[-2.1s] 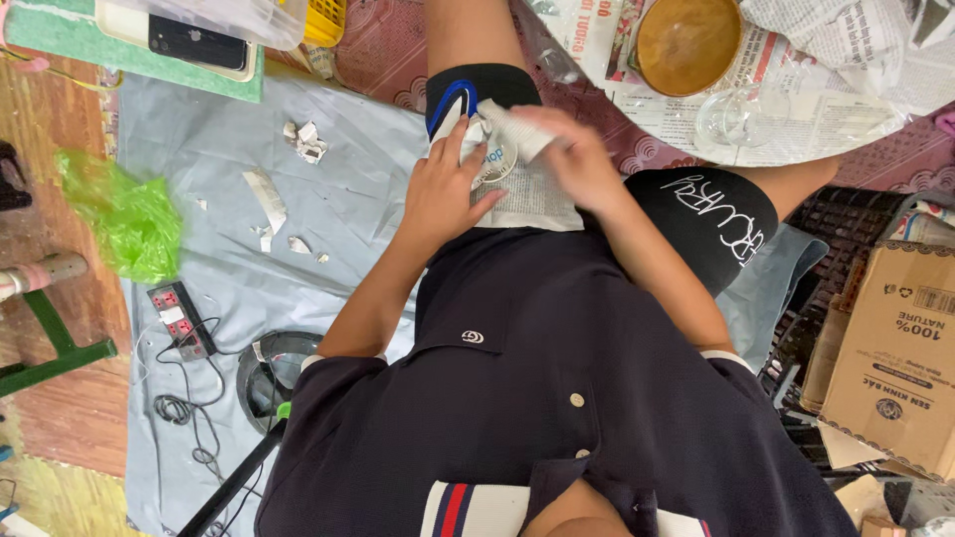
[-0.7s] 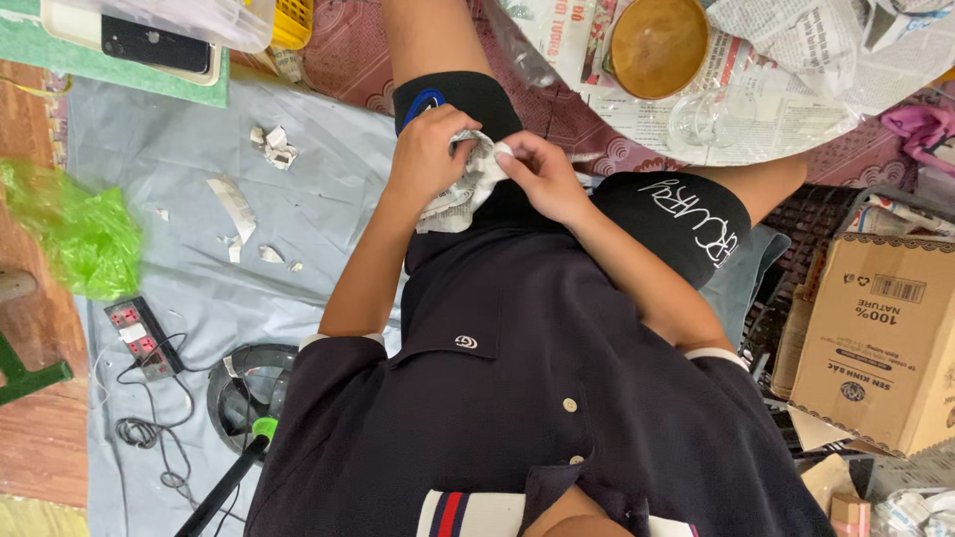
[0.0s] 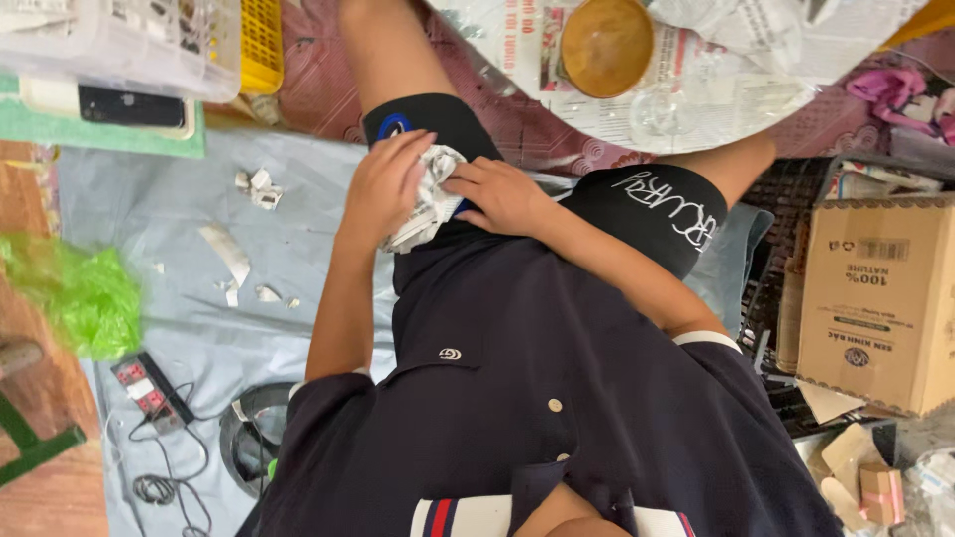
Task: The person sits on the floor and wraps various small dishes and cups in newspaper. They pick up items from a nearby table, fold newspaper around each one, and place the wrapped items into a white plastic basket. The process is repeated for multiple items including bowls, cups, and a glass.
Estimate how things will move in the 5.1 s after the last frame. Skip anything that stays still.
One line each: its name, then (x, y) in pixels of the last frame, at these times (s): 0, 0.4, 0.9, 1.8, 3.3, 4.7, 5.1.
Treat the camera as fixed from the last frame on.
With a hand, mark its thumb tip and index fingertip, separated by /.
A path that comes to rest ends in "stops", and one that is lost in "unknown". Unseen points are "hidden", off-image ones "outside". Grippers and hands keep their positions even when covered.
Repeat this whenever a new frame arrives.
small cup wrapped in newspaper: (427, 194) (422, 187) (429, 188) (435, 168) (433, 176) outside outside
left hand: (419, 168)/(428, 137) (393, 211)/(403, 173) (405, 228)/(416, 190) (442, 171)/(431, 161) (441, 217)/(431, 140) (650, 195)/(674, 125) (637, 171)/(661, 101)
right hand: (464, 220)/(444, 184) (458, 218)/(448, 182) (449, 215)/(448, 183) (452, 218)/(451, 183) (465, 205)/(446, 173) outside outside

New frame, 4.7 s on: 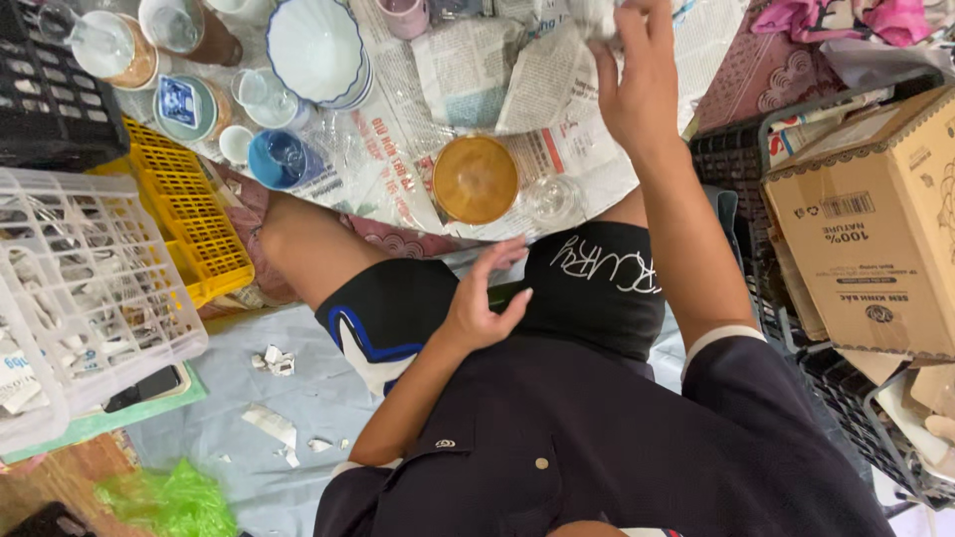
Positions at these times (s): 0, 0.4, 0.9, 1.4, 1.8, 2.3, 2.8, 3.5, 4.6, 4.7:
small cup wrapped in newspaper: (600, 21) outside outside outside outside outside outside outside hidden hidden
newspaper strip with blue label: hidden hidden hidden hidden hidden hidden (8, 210) (370, 307) (499, 266) (500, 275)
left hand: (527, 294)/(506, 243) (508, 277)/(486, 229) (466, 287)/(457, 248) (222, 381)/(205, 373) outside (76, 258)/(70, 228) (22, 233)/(5, 204) (367, 324)/(327, 293) (446, 295)/(433, 276) (478, 321)/(458, 296)
right hand: (595, 47)/(611, 19) (569, 5)/outside (483, 153)/(462, 115) (272, 388)/(216, 359) (229, 436)/(162, 410) (215, 416)/(149, 386) (231, 407)/(178, 373) (385, 338)/(370, 281) (542, 268)/(524, 269) (534, 273)/(519, 271)

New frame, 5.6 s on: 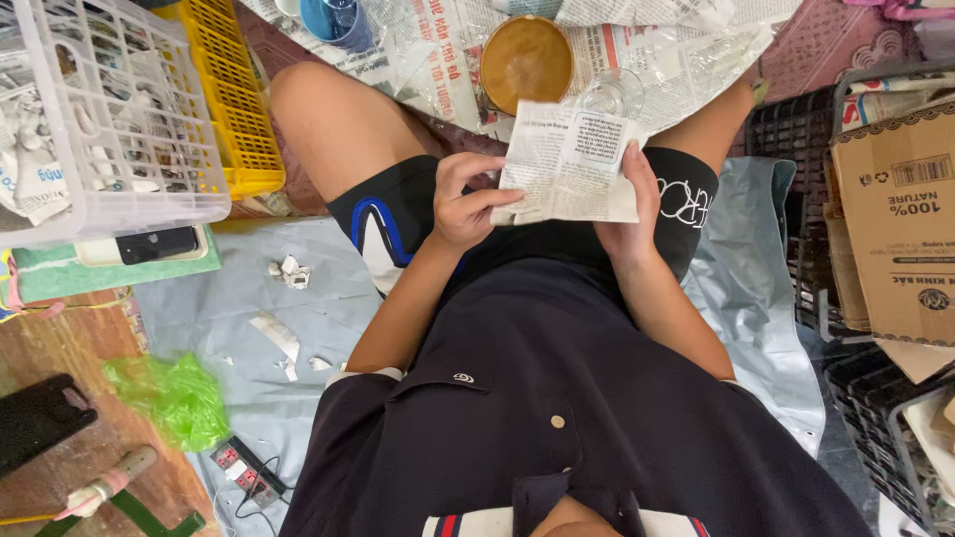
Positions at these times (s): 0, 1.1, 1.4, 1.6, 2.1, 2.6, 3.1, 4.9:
newspaper strip with blue label: (570, 164) (514, 200) (537, 202) (537, 187) (485, 191) (420, 211) (390, 217) (370, 223)
left hand: (521, 190)/(520, 188) (530, 220)/(511, 207) (518, 225)/(481, 213) (490, 210)/(493, 190) (440, 204)/(434, 187) (341, 209)/(326, 176) (299, 190)/(298, 184) (418, 207)/(388, 154)
right hand: (636, 145)/(606, 125) (536, 223)/(527, 186) (584, 197)/(566, 174) (596, 188)/(580, 167) (586, 170)/(570, 150) (505, 156)/(487, 128) (464, 151)/(461, 142) unknown

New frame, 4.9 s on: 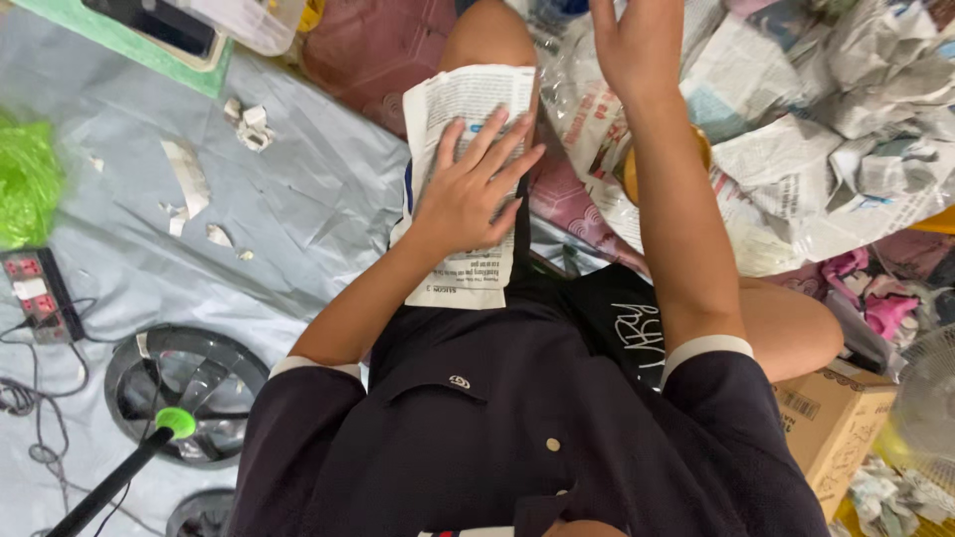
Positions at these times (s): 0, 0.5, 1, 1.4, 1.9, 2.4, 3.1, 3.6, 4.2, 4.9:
newspaper strip with blue label: (466, 186) (468, 209) (482, 232) (470, 226) (479, 210) (476, 221) (470, 212) (467, 205) (470, 217) (484, 214)
slender clear glass: hidden (511, 104) (499, 142) (516, 132) (501, 144) (488, 126) (469, 126) (476, 125) (487, 125) (487, 140)
left hand: (514, 204)/(539, 148) (524, 222)/(544, 169) (502, 233)/(515, 201) (491, 248)/(510, 186) (503, 230)/(510, 179) (445, 130)/(435, 89) (450, 148)/(452, 107) (457, 167)/(463, 106) (461, 156)/(461, 100) (459, 167)/(459, 122)

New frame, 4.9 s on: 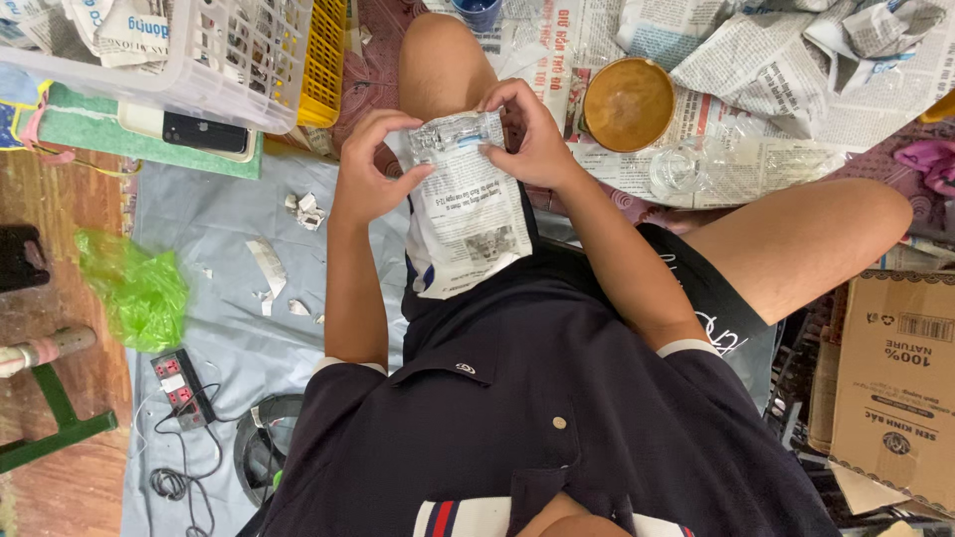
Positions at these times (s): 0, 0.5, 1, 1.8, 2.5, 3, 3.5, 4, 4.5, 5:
newspaper strip with blue label: (466, 201) (462, 199) (461, 195) (460, 194) (459, 196) (465, 189) (457, 171) stops
left hand: (430, 165)/(415, 125) (430, 164)/(417, 132) (429, 163)/(417, 138) (422, 153)/(411, 126) (432, 170)/(428, 141) (439, 182)/(426, 149) (433, 162)/(425, 141) (423, 158)/(411, 118) (423, 166)/(414, 139) (420, 167)/(417, 151)
right hand: (483, 151)/(492, 112) (486, 141)/(491, 108) (483, 156)/(488, 132) (487, 154)/(499, 143) (494, 154)/(509, 150) (487, 149)/(479, 120) (486, 142)/(476, 117) (481, 157)/(478, 138) (481, 155)/(468, 122) (478, 165)/(477, 138)

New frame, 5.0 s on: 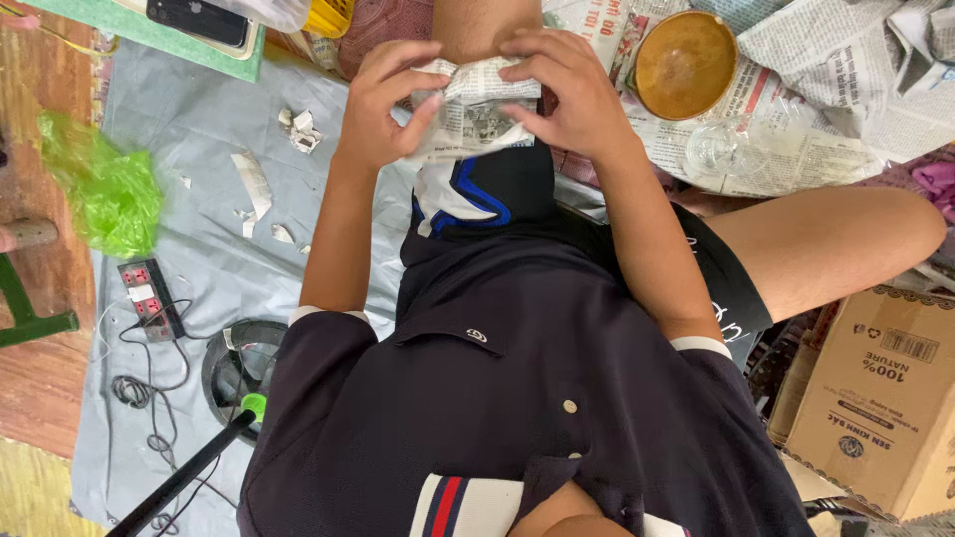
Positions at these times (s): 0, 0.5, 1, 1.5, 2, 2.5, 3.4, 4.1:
newspaper strip with blue label: (477, 104) (471, 119) (478, 121) (469, 129) (475, 102) (474, 118) (479, 133) (495, 137)
left hand: (440, 102)/(440, 82) (445, 116)/(454, 80) (453, 122)/(453, 90) (443, 128)/(442, 82) (451, 125)/(440, 63) (444, 128)/(452, 99) (457, 153)/(458, 134) (448, 159)/(439, 137)
right hand: (506, 108)/(512, 76) (505, 114)/(504, 53) (507, 112)/(499, 79) (501, 135)/(488, 103) (521, 93)/(483, 72) (512, 129)/(496, 96) (517, 158)/(509, 127) (527, 154)/(517, 136)

